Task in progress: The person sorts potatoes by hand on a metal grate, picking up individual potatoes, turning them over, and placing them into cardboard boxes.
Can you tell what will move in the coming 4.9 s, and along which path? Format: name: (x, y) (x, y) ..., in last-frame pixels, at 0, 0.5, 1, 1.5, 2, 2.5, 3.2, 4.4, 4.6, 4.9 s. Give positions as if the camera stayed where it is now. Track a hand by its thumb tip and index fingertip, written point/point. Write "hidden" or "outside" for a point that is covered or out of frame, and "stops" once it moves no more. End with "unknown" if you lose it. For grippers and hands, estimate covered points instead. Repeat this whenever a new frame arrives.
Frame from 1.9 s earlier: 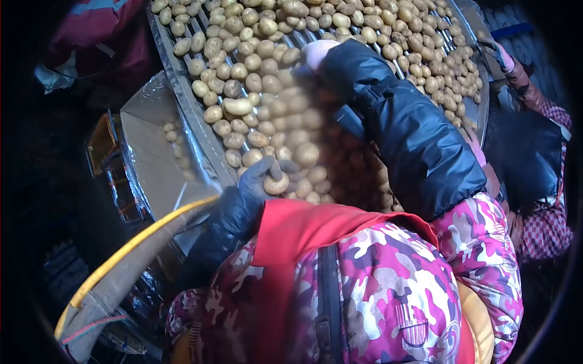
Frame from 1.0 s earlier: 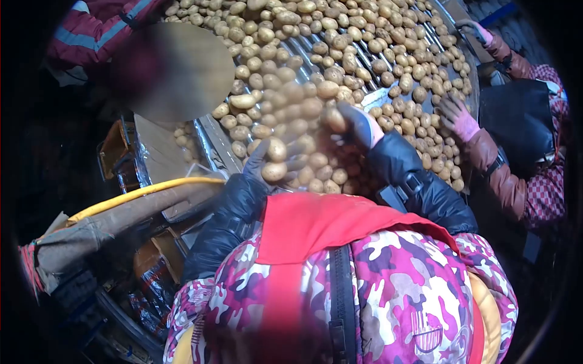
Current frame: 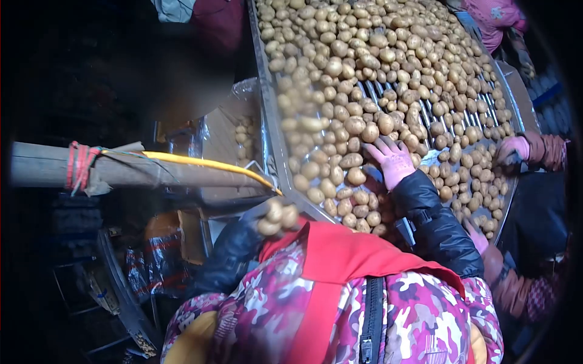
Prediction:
left hand: (274, 226)/(287, 208) (255, 191)/(261, 187) (340, 188)/(345, 170) (340, 190)/(347, 171) (340, 193)/(346, 171) (345, 195)/(349, 172) (345, 195)/(351, 171) (360, 202)/(364, 201) (358, 198)/(363, 198) (371, 190)/(380, 194)
right hand: (372, 167)/(367, 144) (428, 147)/(437, 129) (391, 231)/(394, 209) (408, 189)/(412, 165) (418, 93)/(424, 78) (462, 106)/(465, 96) (432, 121)/(429, 119) (476, 122)/(476, 111) (474, 132)/(480, 126) (443, 146)/(449, 129)

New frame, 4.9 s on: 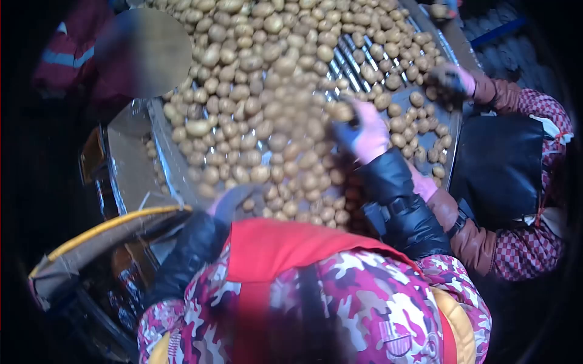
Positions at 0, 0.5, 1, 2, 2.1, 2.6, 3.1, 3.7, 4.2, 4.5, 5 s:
tan potato: (341, 111) (240, 191) (156, 247) hidden hidden hidden hidden hidden hidden hidden hidden
small potato: hidden hidden hidden (230, 201) (230, 202) (231, 204) (234, 202) (213, 201) (233, 199) (229, 202) (216, 193)
left hand: (250, 191)/(266, 190) (220, 177)/(256, 190) (150, 251)/(157, 245) (225, 195)/(242, 184) (225, 194)/(243, 184) (224, 197)/(247, 184) (220, 181)/(249, 179) (217, 189)/(236, 195) (230, 199)/(246, 183) (220, 192)/(243, 188) (216, 183)/(235, 173)
right hand: (335, 124)/(344, 101) (241, 210)/(231, 177) (263, 189)/(255, 170) (304, 114)/(302, 101) (288, 112)/(286, 101) (290, 132)/(293, 122) (274, 123)/(282, 115) (207, 88)/(206, 66) (317, 112)/(322, 90) (277, 148)/(275, 127) (273, 145)/(280, 124)

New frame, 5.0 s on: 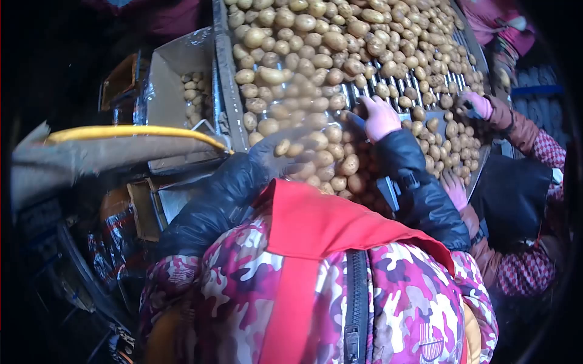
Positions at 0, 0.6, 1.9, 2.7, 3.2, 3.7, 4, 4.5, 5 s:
small potato: hidden hidden hidden hidden (305, 191) (228, 193) hidden hidden hidden
left hand: (290, 135)/(308, 132) (196, 195)/(192, 186) (342, 141)/(353, 114) (296, 156)/(301, 132) (311, 190)/(327, 178) (227, 183)/(240, 174) (210, 196)/(209, 187) (278, 124)/(282, 115) (301, 128)/(312, 127)
right hand: (352, 117)/(361, 101) (390, 118)/(396, 109) (354, 220)/(354, 199) (373, 182)/(377, 173) (332, 190)/(333, 165) (346, 127)/(342, 106) (319, 127)/(317, 115) (355, 172)/(359, 155) (329, 149)/(333, 114)

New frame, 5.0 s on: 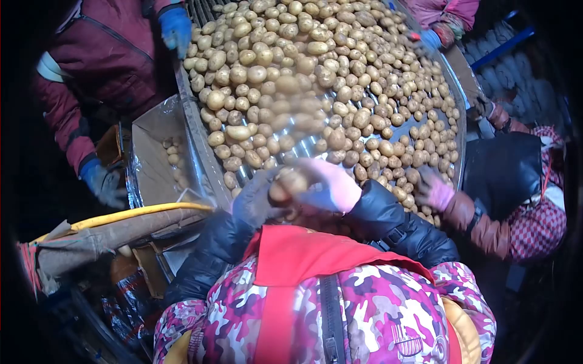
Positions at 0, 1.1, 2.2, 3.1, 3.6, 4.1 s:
large tan potato: (291, 181) (278, 191) (266, 191) (252, 221) (251, 224) (161, 253)
round tan potato: (279, 191) (266, 200) (324, 205) (270, 208) (273, 209) (170, 241)
left hand: (272, 179)/(283, 173) (263, 195)/(278, 180) (257, 179)/(279, 173) (240, 208)/(261, 198) (254, 219)/(264, 201) (145, 246)/(152, 238)
right hand: (298, 192)/(296, 159) (322, 87)/(322, 68) (312, 191)/(302, 182) (263, 215)/(265, 194) (279, 217)/(277, 195) (290, 184)/(285, 179)

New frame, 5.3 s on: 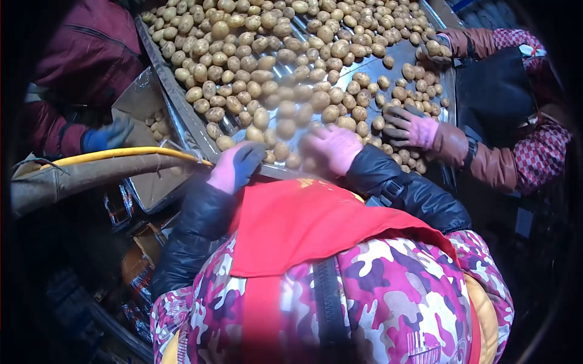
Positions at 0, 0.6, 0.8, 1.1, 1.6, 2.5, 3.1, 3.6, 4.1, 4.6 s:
round yellow potato: hidden hidden (279, 131) (262, 147) (264, 127) (257, 144) (254, 138) (251, 135) (255, 151) (189, 197)
speckled oval potato: hidden hidden hidden hidden (273, 110) (257, 123) (255, 117) (246, 113) (249, 126) (174, 185)
oval tan potato: hidden hidden hidden hidden hidden (273, 126) (272, 120) (266, 116) (280, 149) (200, 184)
tan potato: hidden hidden hidden hidden hidden hidden hidden (305, 67) (269, 121) (284, 120)
left hand: (261, 151)/(264, 150) (264, 128)/(278, 126) (264, 122)/(282, 120) (264, 125)/(284, 136) (269, 100)/(290, 110) (241, 109)/(272, 119) (241, 105)/(270, 110) (231, 103)/(266, 98) (231, 113)/(265, 109) (162, 177)/(174, 159)
right hand: (319, 156)/(311, 140) (313, 97)/(315, 84) (296, 100)/(295, 79) (328, 57)/(335, 44) (316, 31)/(327, 25) (239, 44)/(233, 36) (281, 20)/(279, 13) (299, 77)/(296, 61) (279, 139)/(260, 123) (273, 95)/(258, 104)

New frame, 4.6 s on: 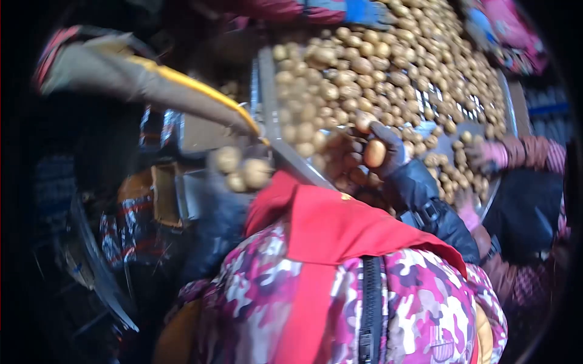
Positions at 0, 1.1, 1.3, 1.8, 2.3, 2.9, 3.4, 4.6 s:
blemished yellow potato: hidden (323, 151) (318, 141) (297, 156) (253, 179) hidden hidden hidden
large pale potato: hidden (339, 122) (339, 122) (310, 131) (261, 154) hidden hidden hidden
large round yellow potato: hidden (421, 108) (421, 108) (421, 108) (421, 108) (421, 108) (379, 119) hidden
left hand: (219, 145)/(241, 134) (334, 146)/(337, 136) (332, 131)/(321, 121) (301, 121)/(315, 125) (260, 159)/(271, 154) (212, 129)/(220, 128) (342, 147)/(357, 144) (337, 114)/(337, 97)
right hand: (376, 124)/(355, 125) (408, 142)/(404, 132) (430, 143)/(433, 133) (396, 150)/(397, 139) (379, 153)/(376, 140) (415, 125)/(427, 110) (375, 136)/(372, 98) (421, 130)/(428, 112)

